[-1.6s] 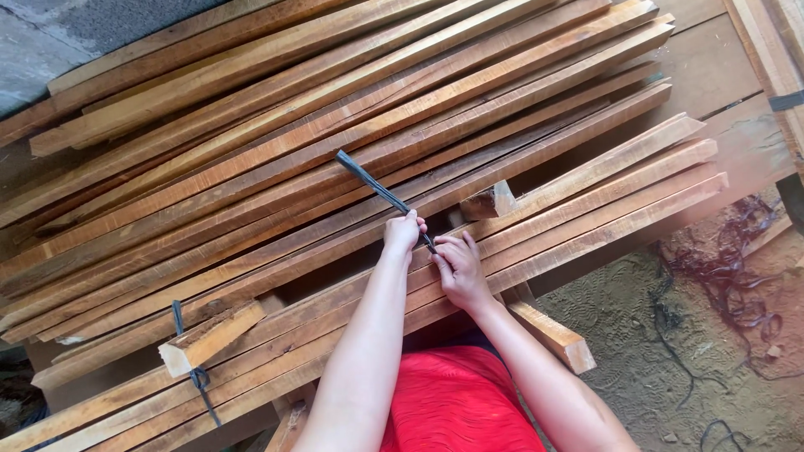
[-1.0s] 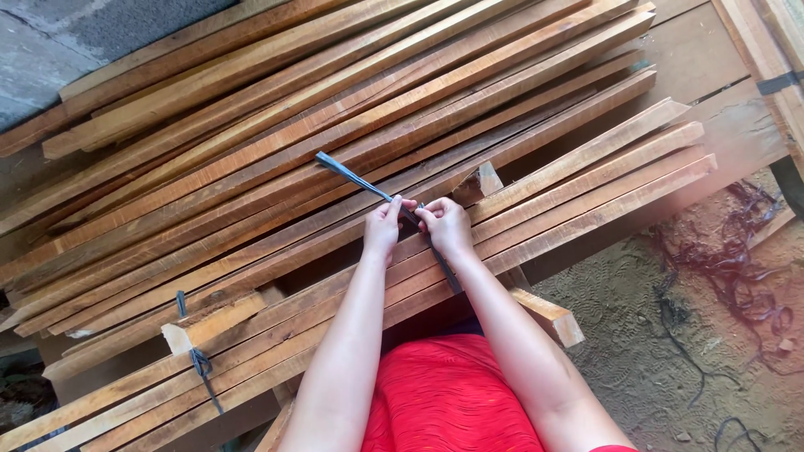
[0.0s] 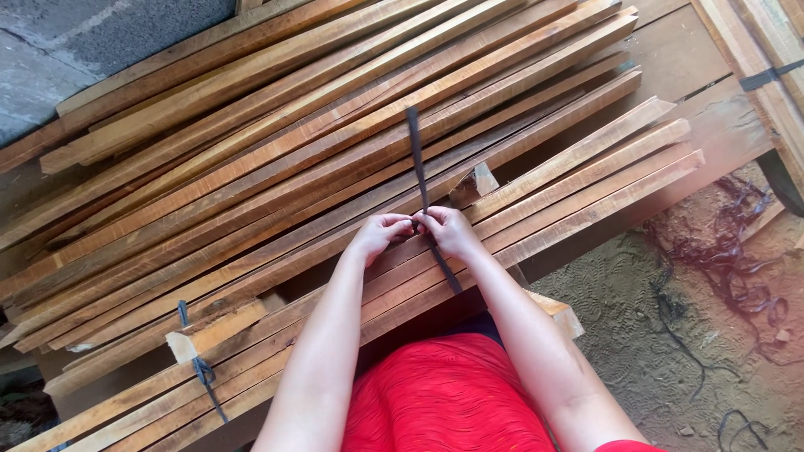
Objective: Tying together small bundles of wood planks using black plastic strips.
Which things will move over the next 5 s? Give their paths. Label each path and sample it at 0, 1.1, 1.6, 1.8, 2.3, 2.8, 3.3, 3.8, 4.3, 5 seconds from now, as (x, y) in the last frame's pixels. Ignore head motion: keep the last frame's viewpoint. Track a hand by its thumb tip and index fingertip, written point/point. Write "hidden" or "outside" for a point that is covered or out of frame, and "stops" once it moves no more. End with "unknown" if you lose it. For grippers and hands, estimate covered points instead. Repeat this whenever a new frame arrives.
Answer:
black plastic strip: (423, 222) (430, 213) (429, 222) (430, 223) (422, 229) (428, 234) (428, 236) (426, 230) (429, 239) (430, 239)
left hand: (409, 225)/(416, 223) (422, 222)/(426, 223) (423, 223)/(426, 224) (423, 223)/(427, 223) (418, 212)/(418, 217) (424, 207)/(421, 215) (429, 221)/(429, 225) (426, 210)/(429, 218) (421, 207)/(423, 218) (416, 204)/(421, 213)
right hand: (420, 217)/(416, 222) (425, 223)/(425, 219) (422, 227)/(429, 237) (418, 235)/(433, 235) (423, 242)/(430, 246) (434, 250)/(436, 254) (432, 250)/(436, 250) (434, 231)/(429, 239) (435, 251)/(432, 261) (426, 256)/(432, 261)

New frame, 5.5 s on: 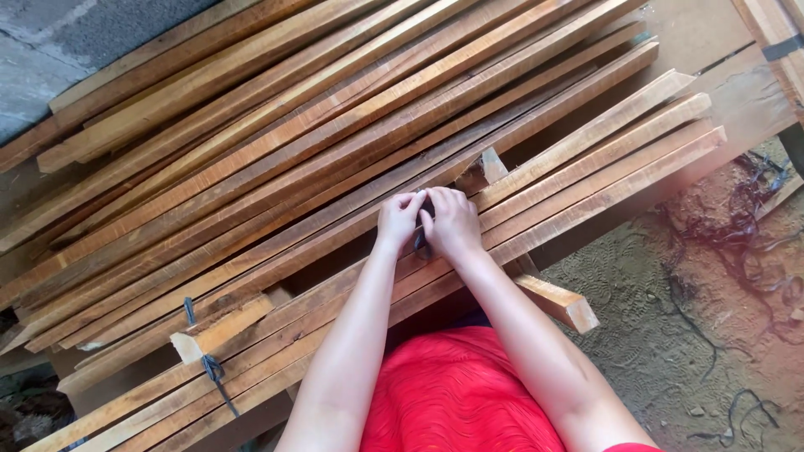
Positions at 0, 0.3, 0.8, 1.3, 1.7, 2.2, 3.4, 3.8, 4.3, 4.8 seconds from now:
bundle of wood planks: (397, 279) (397, 279) (397, 279) (397, 279) (397, 279) (388, 279) (378, 284) (372, 308) (365, 331) (351, 335)
black plastic strip: (422, 226) (429, 233) (436, 230) (437, 235) (439, 221) (439, 223) (440, 224) (440, 224) (440, 224) (448, 220)
left hand: (421, 192)/(426, 196) (422, 195)/(417, 199) (435, 211)/(435, 216) (429, 224)/(430, 232) (431, 226)/(419, 222) (444, 241)/(416, 232) (416, 268)/(383, 238) (404, 278)/(390, 259) (398, 333)/(394, 333) (391, 335)/(392, 332)
right hand: (424, 211)/(429, 191) (423, 208)/(426, 204) (426, 190)/(426, 196) (417, 188)/(419, 197) (453, 233)/(450, 241) (467, 242)/(460, 248) (512, 232)/(500, 252) (442, 281)/(438, 294) (348, 298)/(372, 270) (348, 303)/(377, 272)

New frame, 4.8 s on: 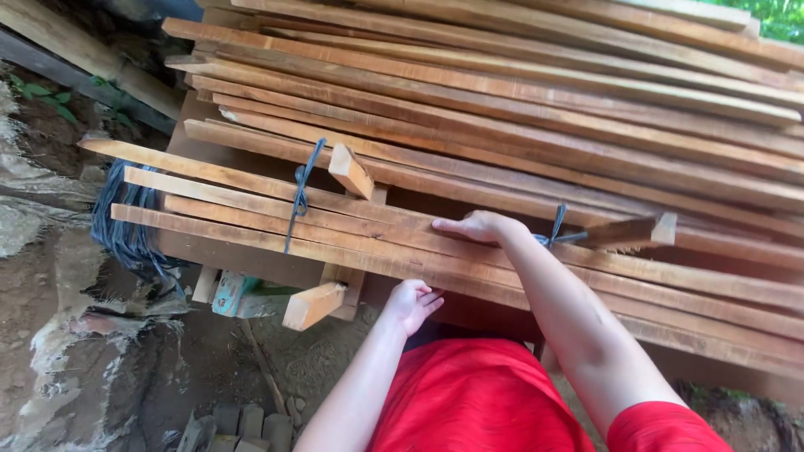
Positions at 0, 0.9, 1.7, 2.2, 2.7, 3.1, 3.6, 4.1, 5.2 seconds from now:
bundle of wood planks: (421, 249) (421, 302) (461, 306) (486, 311) (488, 316) (517, 317) (481, 307) (443, 303) (333, 282)
black plastic strip: (553, 239) (549, 331) (512, 328) (518, 329) (521, 333) (553, 318) hidden hidden hidden
left hand: (424, 289)/(425, 288) (416, 313)/(421, 298) (568, 291)/(545, 282) (589, 297)/(549, 302) (579, 301)/(542, 304) (494, 344)/(507, 277) (470, 318)/(490, 279) (464, 328)/(473, 281) (207, 254)/(242, 243)
right hand: (434, 228)/(459, 233) (425, 305)/(469, 275) (560, 335)/(533, 323) (587, 318)/(548, 298) (582, 320)/(552, 303) (517, 357)/(539, 329) (488, 330)/(513, 300) (466, 336)/(501, 301) (205, 245)/(249, 232)

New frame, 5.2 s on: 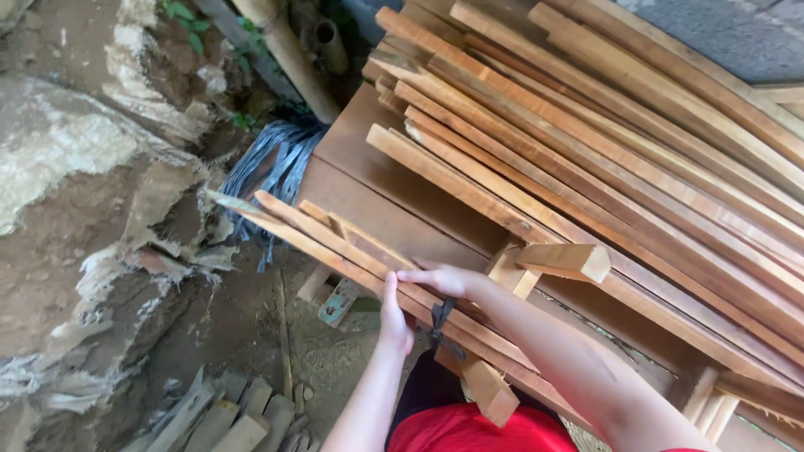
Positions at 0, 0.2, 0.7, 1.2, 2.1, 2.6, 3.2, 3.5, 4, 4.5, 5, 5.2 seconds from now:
bundle of wood planks: (546, 377) (546, 371) (562, 387) (580, 407) (611, 404) (605, 400) (608, 405) (657, 427) (640, 414) (641, 415) (672, 424) (654, 411)
black plastic strip: hidden hidden hidden outside outside (697, 441) (698, 442) (701, 449) (665, 437) (666, 437) (720, 431) (705, 424)
left hand: (387, 277)/(409, 270) (384, 276)/(408, 270) (380, 332)/(397, 326) (582, 409)/(576, 417) (576, 398)/(557, 389) (556, 404)/(556, 391) (557, 402)/(553, 397) outside/(625, 435) outside/(673, 388) outside/(671, 392) outside/(646, 392) (620, 447)/(632, 399)
right hand: (402, 274)/(415, 259) (396, 276)/(397, 276) (486, 297)/(481, 292) (576, 374)/(574, 394) (612, 370)/(620, 391) (608, 378)/(625, 384) (626, 373)/(631, 376) outside/(649, 451) outside/(628, 431) outside/(623, 444) (673, 399)/(684, 390) (651, 370)/(653, 383)

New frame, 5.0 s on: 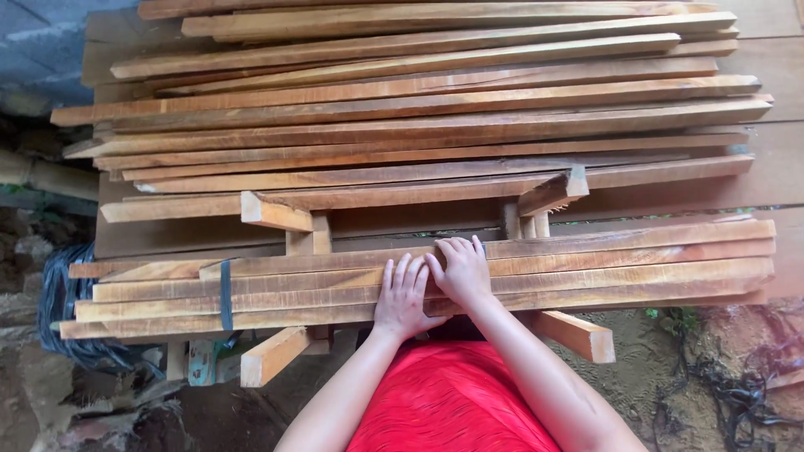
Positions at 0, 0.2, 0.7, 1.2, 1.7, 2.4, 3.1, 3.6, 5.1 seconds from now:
bundle of wood planks: (402, 282) (400, 281) (389, 280) (356, 289) (336, 284) (333, 285) (333, 288) (345, 281) (376, 291)
black plastic strip: (485, 254) (482, 255) (483, 294) (447, 267) (414, 260) hidden hidden hidden (474, 304)
left hand: (447, 316)/(424, 263) (444, 317)/(426, 274) (447, 316)/(432, 279) (387, 311)/(376, 301) (166, 329)/(180, 344) (198, 319)/(221, 312) (193, 320)/(222, 309) (208, 318)/(236, 322) (352, 316)/(364, 309)
right hand: (429, 257)/(439, 243) (408, 246)/(434, 251) (391, 254)/(420, 254) (337, 276)/(337, 257) (203, 288)/(235, 263) (205, 288)/(242, 271) (196, 294)/(247, 270) (206, 284)/(224, 250) (366, 273)/(397, 267)

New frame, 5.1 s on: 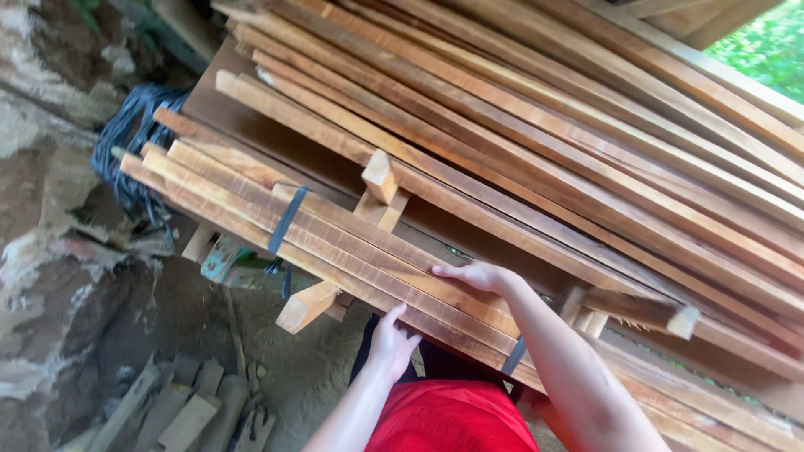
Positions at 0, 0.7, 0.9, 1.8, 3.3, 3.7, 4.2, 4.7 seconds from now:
bundle of wood planks: (427, 291) (436, 302) (433, 320) (471, 347) (508, 362) (499, 350) (471, 338) (438, 321)
black plastic strip: (514, 357) (538, 352) (532, 374) hidden (536, 376) (533, 375) (552, 355) (533, 383)
left hand: (397, 303)/(404, 300) (399, 311)/(410, 302) (408, 346)/(412, 344) (409, 340)/(423, 298) (618, 385)/(575, 369) (609, 371)/(575, 362) (438, 345)/(463, 304) (440, 334)/(455, 311)
right hand: (434, 273)/(452, 279) (416, 327)/(465, 299) (409, 351)/(458, 319) (494, 392)/(531, 360) (594, 397)/(556, 374) (575, 394)/(558, 377) (474, 320)/(486, 335) (464, 301)/(463, 306)

